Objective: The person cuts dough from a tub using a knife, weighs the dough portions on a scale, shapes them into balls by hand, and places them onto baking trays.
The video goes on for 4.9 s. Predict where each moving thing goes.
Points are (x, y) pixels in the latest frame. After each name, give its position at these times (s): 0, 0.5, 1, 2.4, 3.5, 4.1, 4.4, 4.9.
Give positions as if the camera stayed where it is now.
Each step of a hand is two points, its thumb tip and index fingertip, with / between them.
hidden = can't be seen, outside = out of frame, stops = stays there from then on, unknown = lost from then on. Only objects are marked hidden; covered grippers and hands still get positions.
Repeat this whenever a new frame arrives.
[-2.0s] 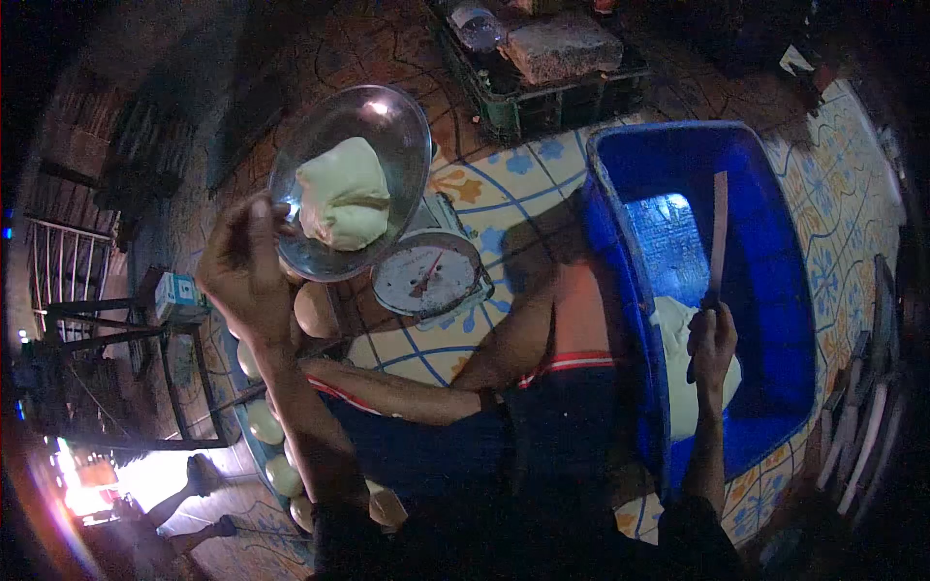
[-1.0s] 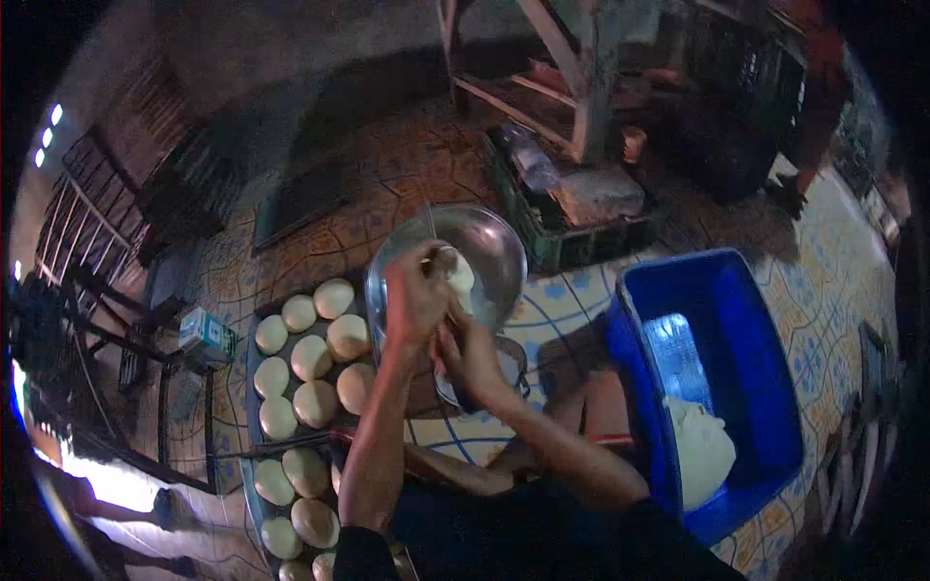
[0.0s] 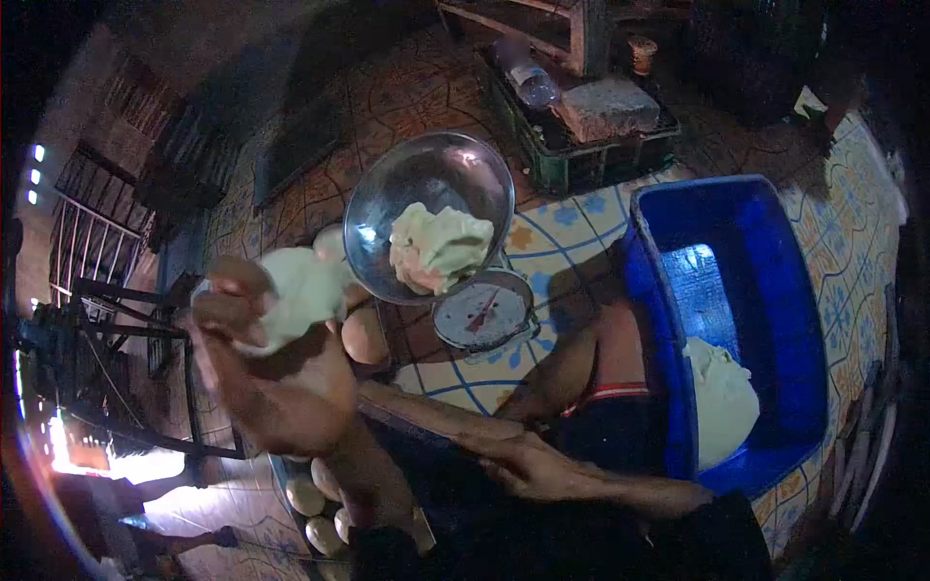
long kitchen knife: (429, 433) (753, 288) (737, 330) hidden (724, 340) stops
dough portion: (439, 247) (439, 247) (439, 247) (459, 384) (500, 407) (496, 411) (491, 411) (454, 317)
small dough scrap: (295, 295) (724, 368) hidden hidden hidden hidden hidden hidden
left hand: (208, 327)/(239, 283) (620, 429)/(607, 392) (370, 304)/(375, 294) (386, 392)/(434, 358) (453, 400)/(475, 391) (479, 394)/(488, 400) (447, 398)/(466, 380) (390, 270)/(362, 262)
right hand: (483, 450)/(456, 414) (749, 356)/(750, 318) (748, 361)/(755, 341) (489, 307)/(469, 311) (516, 359)/(501, 353) (469, 413)/(487, 388) (484, 390)/(493, 379) (588, 321)/(583, 272)

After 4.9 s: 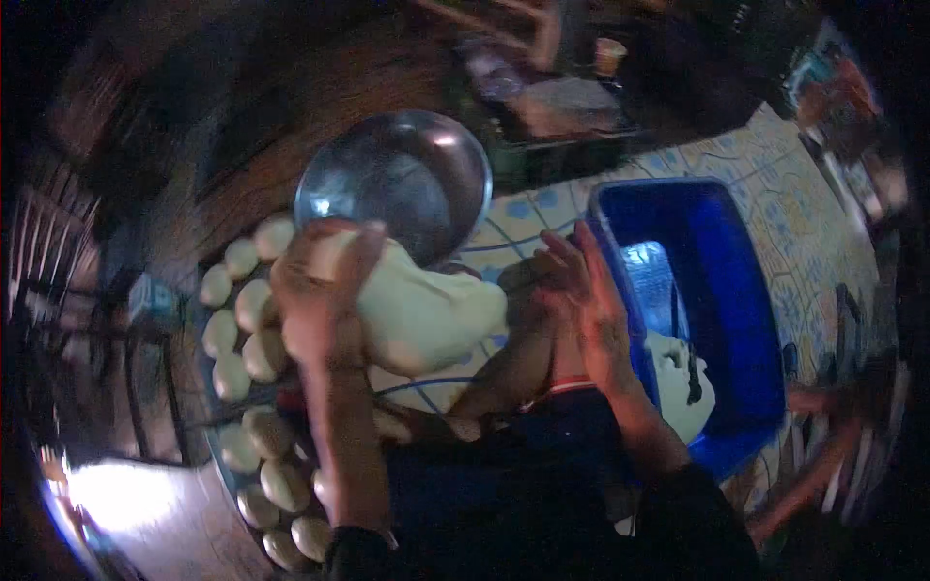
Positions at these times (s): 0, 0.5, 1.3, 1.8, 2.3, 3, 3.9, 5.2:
dough portion: (414, 308) (387, 209) (379, 237) (379, 237) (350, 241) (416, 222) (416, 432) outside
left hand: (347, 254)/(315, 246) (395, 169)/(362, 149) (343, 275)/(338, 267) (716, 402)/(730, 358) (311, 270)/(315, 259) (305, 318)/(295, 308) (351, 462)/(346, 434) outside
right hand: (572, 307)/(562, 257) (674, 357)/(677, 341) (731, 323)/(723, 333) (798, 308)/(783, 271) (319, 259)/(326, 222) (406, 143)/(397, 148) (339, 461)/(340, 450) outside

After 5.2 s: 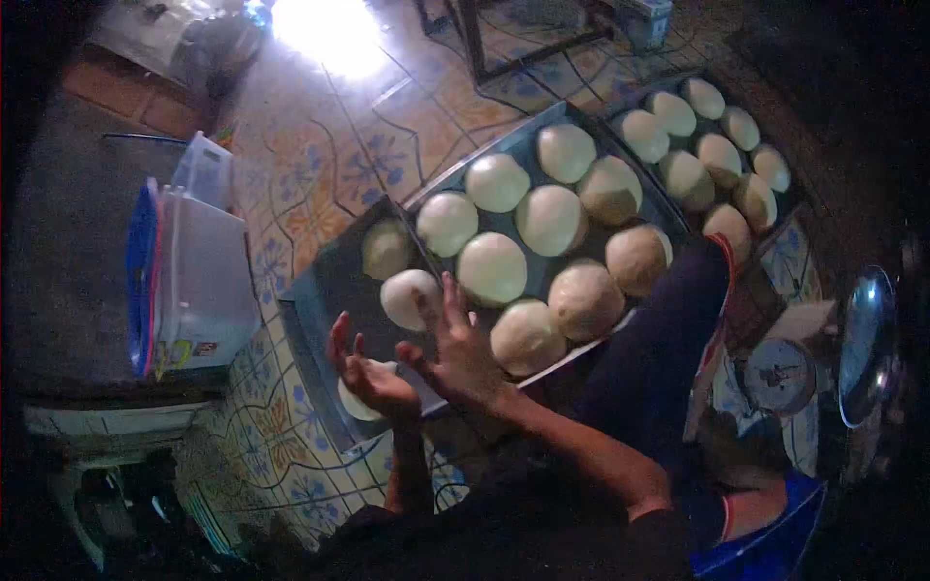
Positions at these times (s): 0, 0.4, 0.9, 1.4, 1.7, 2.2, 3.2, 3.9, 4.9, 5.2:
long kitchen knife: (706, 567) (706, 567) (707, 566) outside outside outside outside (787, 509) outside outside
large mass of dough: outside outside outside (665, 572) (665, 540) (678, 575) (718, 557) (707, 564) stops
dough portion: hidden hidden hidden hidden hidden hidden (767, 554) hidden (858, 372) (858, 372)
left hand: (346, 358)/(341, 324) (730, 535)/(753, 493) (758, 570)/(749, 563) outside outside outside (773, 579)/(784, 568) unknown
right hand: (401, 347)/(422, 288) (808, 434)/(827, 381) outside outside outside outside outside (764, 531)/(764, 517) outside outside

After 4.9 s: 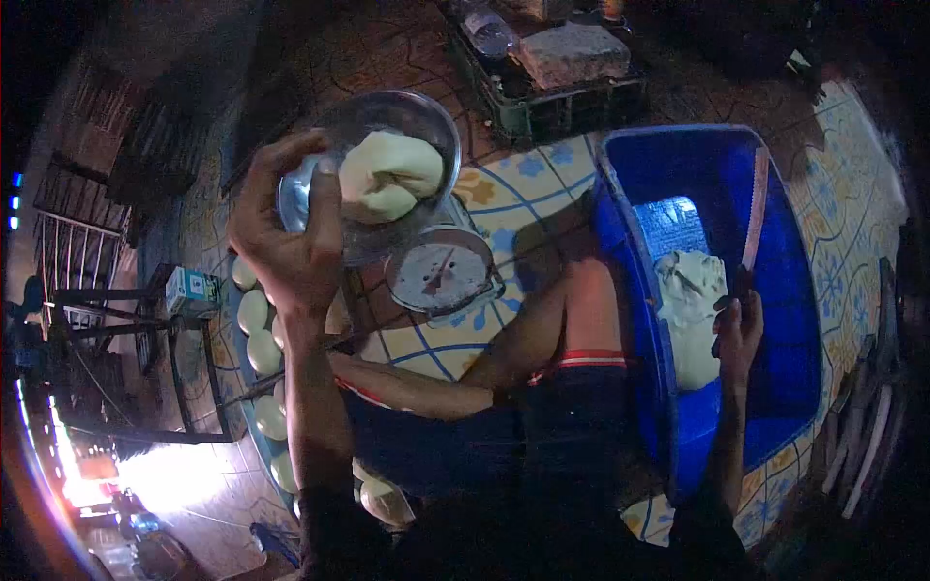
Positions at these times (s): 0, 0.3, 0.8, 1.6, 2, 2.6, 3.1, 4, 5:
long kitchen knife: (753, 240) (738, 264) (771, 270) (678, 297) (721, 281) hidden hidden (566, 340) (566, 340)
dough portion: (389, 177) (389, 177) (389, 177) (389, 177) (389, 177) (384, 173) (367, 169) (440, 371) (450, 375)
left hand: (314, 165)/(314, 137) (372, 136)/(372, 112) (727, 309)/(731, 293) (744, 225)/(734, 209) (339, 191)/(318, 180) (314, 230)/(293, 210) (270, 307)/(275, 290) (402, 359)/(418, 366) (388, 358)/(392, 339)
right hand: (738, 295)/(733, 293) (736, 308)/(732, 306) (764, 311)/(772, 295) (694, 332)/(689, 314) (716, 310)/(724, 292) (344, 217)/(330, 203) (328, 75)/(311, 75) (400, 371)/(408, 333) (415, 368)/(431, 356)

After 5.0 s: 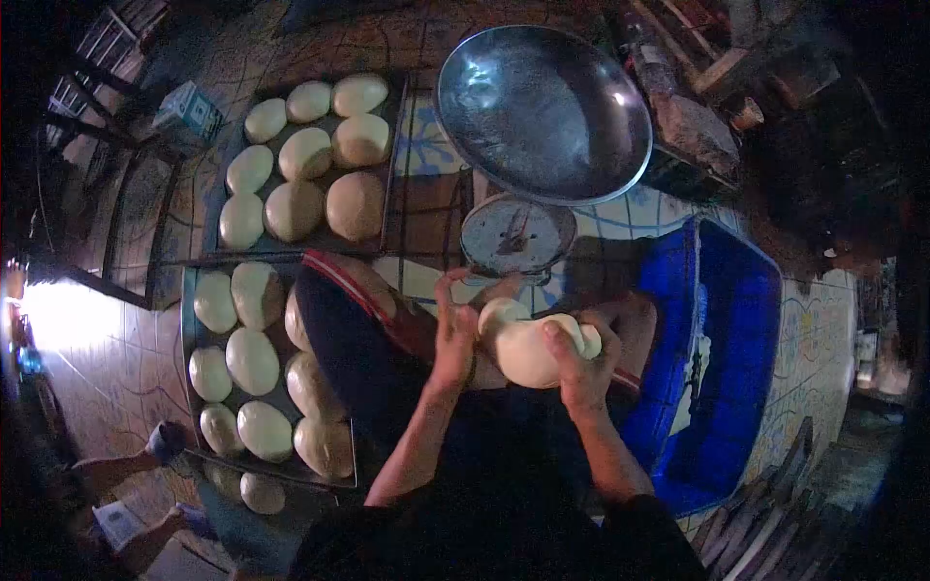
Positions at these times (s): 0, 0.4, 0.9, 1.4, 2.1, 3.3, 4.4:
long kitchen knife: (697, 356) (697, 356) hidden hidden hidden hidden (736, 385)
large mass of dough: (689, 383) (689, 383) (689, 383) (689, 383) (689, 383) (689, 383) (720, 407)
dough portion: (535, 349) (542, 365) (508, 394) (351, 418) (300, 520) hidden hidden
left hand: (476, 304)/(477, 283) (516, 331)/(516, 315) (476, 389)/(448, 290) (362, 456)/(322, 443) (305, 532)/(281, 529) (732, 428)/(741, 417) (770, 376)/(773, 348)
right hand: (543, 333)/(549, 325) (550, 341)/(553, 327) (522, 378)/(524, 352) (446, 362)/(391, 310) (283, 536)/(260, 521) (733, 386)/(737, 372) (708, 432)/(716, 409)

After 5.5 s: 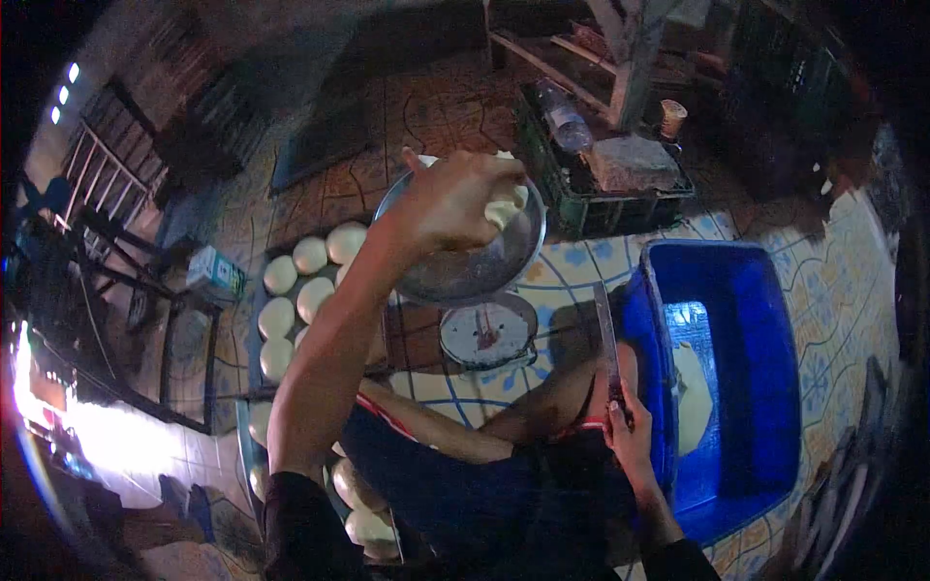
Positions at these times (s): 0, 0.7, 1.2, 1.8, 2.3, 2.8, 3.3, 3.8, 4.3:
long kitchen knife: (610, 356) (677, 334) (651, 310) (446, 298) (676, 302) (749, 381) (715, 357) hidden hidden
dough portion: (491, 196) (465, 246) (468, 244) (465, 248) (465, 248) (465, 248) (465, 248) (440, 241) (487, 223)
small dough scrap: hidden hidden hidden (420, 195) (641, 403) hidden hidden hidden hidden
left hand: (493, 232)/(512, 178) (360, 207)/(355, 185) (444, 236)/(439, 218) (421, 197)/(423, 189) (610, 460)/(628, 415) (600, 436)/(608, 422) (404, 319)/(396, 307) (404, 287)/(384, 265) (390, 282)/(353, 283)
right hand: (613, 405)/(618, 380) (669, 374)/(680, 351) (646, 372)/(652, 343) (452, 352)/(443, 311) (666, 408)/(669, 349) (738, 411)/(748, 398) (711, 377)/(714, 364) (434, 274)/(411, 260) (507, 174)/(486, 159)

